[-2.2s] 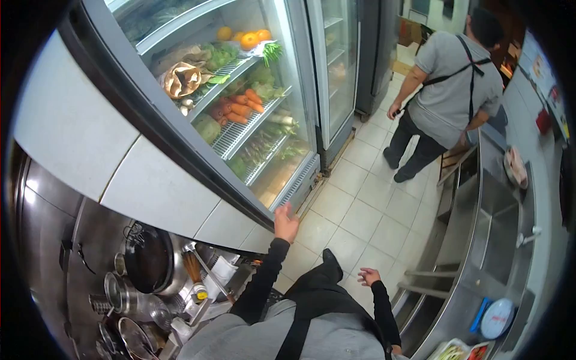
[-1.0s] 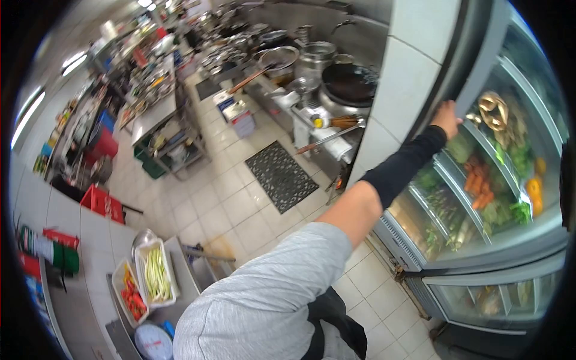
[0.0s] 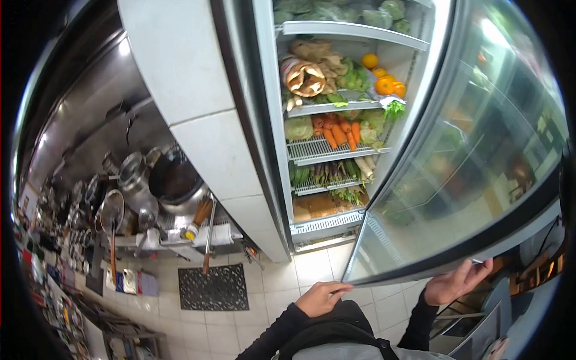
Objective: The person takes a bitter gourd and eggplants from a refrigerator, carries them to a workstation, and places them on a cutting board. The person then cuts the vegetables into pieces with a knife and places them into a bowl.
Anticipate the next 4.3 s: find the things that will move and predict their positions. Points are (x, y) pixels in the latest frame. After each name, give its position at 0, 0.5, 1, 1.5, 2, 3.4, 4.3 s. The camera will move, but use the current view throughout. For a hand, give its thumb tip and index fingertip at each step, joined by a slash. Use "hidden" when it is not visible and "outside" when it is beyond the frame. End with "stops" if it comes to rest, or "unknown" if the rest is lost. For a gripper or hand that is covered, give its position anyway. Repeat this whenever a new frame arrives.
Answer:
glass refrigerator door: (468, 162) (476, 163) (462, 173) (456, 195) (454, 218) stops
green bitter gourd: hidden hidden hidden hidden hidden (311, 206) (263, 280)
left hand: (343, 295)/(351, 287) (353, 283)/(354, 275) (314, 298)/(311, 292) (283, 297)/(281, 293) (263, 306)/(261, 302) (259, 303)/(256, 299) (266, 277)/(263, 275)
right hand: (469, 266)/(489, 252) (513, 261)/(521, 250) (519, 269)/(531, 251) (521, 260)/(518, 239) (423, 215)/(427, 206) (306, 232)/(308, 235) (302, 282)/(302, 284)

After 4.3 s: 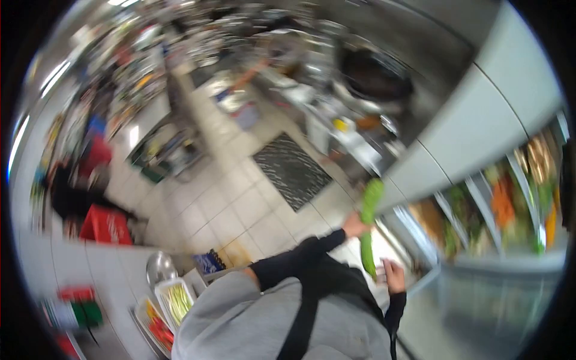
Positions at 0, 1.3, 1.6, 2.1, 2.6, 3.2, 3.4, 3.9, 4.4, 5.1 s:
green bitter gourd: (367, 225) (406, 253) (396, 253) (378, 245) (352, 238) (315, 238) (314, 238) (300, 248) (302, 243) (300, 241)
left hand: (374, 227)/(371, 221) (410, 260)/(412, 243) (398, 261)/(404, 241) (377, 256)/(381, 239) (341, 243)/(344, 234) (320, 247)/(313, 238) (316, 247)/(311, 243) (300, 259)/(295, 255) (302, 251)/(297, 248) (302, 251)/(295, 246)
right hand: (386, 261)/(380, 261) (362, 324)/(360, 324) (362, 328)/(359, 328) (349, 333)/(347, 332) (362, 333)/(360, 332) (381, 336)/(388, 338) (375, 333)/(382, 334) (351, 333)/(351, 331) (361, 320)/(361, 319) (435, 237)/(447, 238)

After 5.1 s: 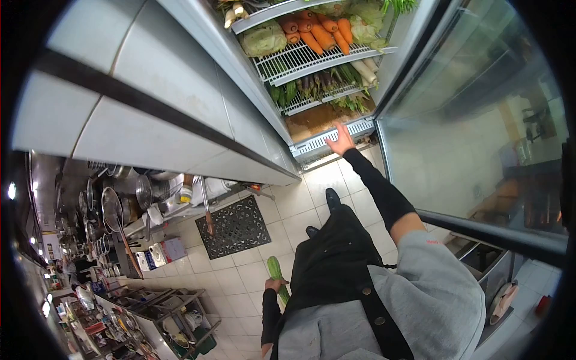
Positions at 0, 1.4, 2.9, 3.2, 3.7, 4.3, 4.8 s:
green bitter gourd: (277, 277) (308, 154) (278, 197) (280, 198) (274, 196) (241, 225) (216, 258)
bunch of purple eggplants: hidden (322, 149) (297, 203) (298, 204) (295, 205) (263, 224) (241, 273)
left hand: (286, 280)/(282, 281) (320, 157)/(317, 146) (299, 217)/(290, 198) (301, 219)/(291, 199) (296, 218)/(288, 198) (263, 238)/(255, 216) (235, 285)/(235, 248)
right hand: (326, 139)/(335, 122) (323, 169)/(334, 159) (329, 65)/(333, 58) (338, 63)/(343, 57) (334, 63)/(338, 61) (275, 237)/(273, 216) (252, 290)/(241, 269)

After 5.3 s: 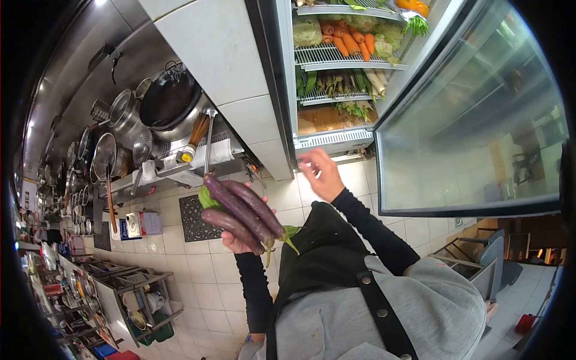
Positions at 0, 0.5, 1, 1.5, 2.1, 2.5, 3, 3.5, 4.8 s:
glass refrigerator door: (477, 130) (477, 130) (477, 130) (477, 130) (477, 130) (468, 133) (473, 88) (362, 80) hidden
green bitter gourd: (208, 200) (207, 176) (205, 181) (201, 192) (284, 210) (270, 241) (178, 309) (174, 349) outside
bunch of purple eggplants: (241, 214) (232, 228) (233, 234) (235, 240) (228, 240) (216, 253) (209, 294) (210, 317) outside
left hand: (223, 237)/(234, 189) (235, 226)/(220, 182) (235, 224)/(224, 181) (238, 231)/(217, 194) (230, 249)/(208, 208) (212, 277)/(197, 232) (200, 329)/(182, 293) outside/(179, 333) outside
right hand: (303, 166)/(301, 159) (332, 115)/(332, 117) (299, 79)/(306, 75) (294, 80)/(297, 85) (370, 224)/(372, 224) (407, 215)/(421, 208) (370, 206)/(380, 189) (320, 105)/(322, 99) (148, 272)/(149, 274)

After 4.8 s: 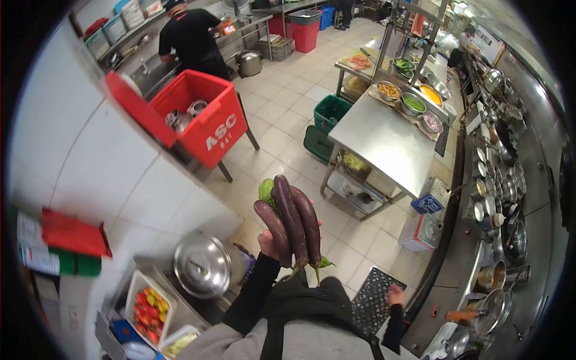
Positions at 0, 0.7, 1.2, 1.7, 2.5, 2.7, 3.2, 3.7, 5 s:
green bitter gourd: (267, 192) (265, 42) (280, 17) (307, 21) (358, 9) (372, 15) (372, 45) (382, 52) (378, 43)
bunch of purple eggplants: (292, 220) (265, 85) (278, 46) (291, 22) (352, 23) (366, 33) (373, 73) stops
pink cloth: (359, 61) (359, 61) (359, 61) (361, 72) (381, 49) stops
black-handled kitchen knife: hidden (371, 58) (371, 58) (371, 58) (372, 59) (372, 63) (366, 63) (357, 68) (361, 67)
left hand: (263, 235)/(299, 200) (261, 51)/(276, 49) (275, 21)/(287, 24) (295, 8)/(303, 11) (350, 6)/(360, 15) (362, 13)/(370, 22) (374, 48)/(375, 52) (375, 53)/(384, 53) (371, 52)/(378, 54)
right hand: (391, 291)/(389, 286) (310, 51)/(306, 46) (310, 28)/(310, 25) (355, 60)/(362, 62) (367, 51)/(369, 53) (366, 53)/(365, 56) (351, 52)/(354, 55) (345, 57)/(348, 58) (366, 48)/(370, 55)

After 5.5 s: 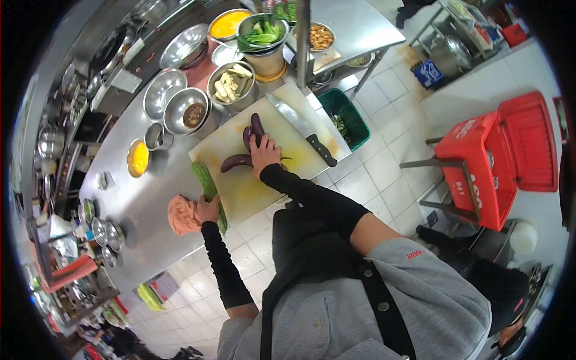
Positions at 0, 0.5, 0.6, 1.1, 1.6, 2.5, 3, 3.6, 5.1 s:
green bitter gourd: (211, 192) (238, 194) (240, 195) (246, 181) (383, 146) (480, 71) (466, 26) outside outside
bunch of purple eggplants: (252, 146) (255, 152) (255, 151) (268, 155) (351, 147) (466, 98) (470, 48) outside outside
left hand: (218, 196)/(210, 195) (246, 196)/(241, 187) (247, 196)/(241, 185) (264, 189)/(253, 168) (376, 178)/(365, 139) (474, 78)/(466, 68) (449, 9)/(446, 9) outside outside
right hand: (256, 169)/(256, 136) (266, 180)/(269, 144) (265, 182)/(270, 146) (274, 194)/(266, 169) (371, 181)/(362, 155) (476, 86)/(473, 81) (465, 33)/(465, 34) outside outside

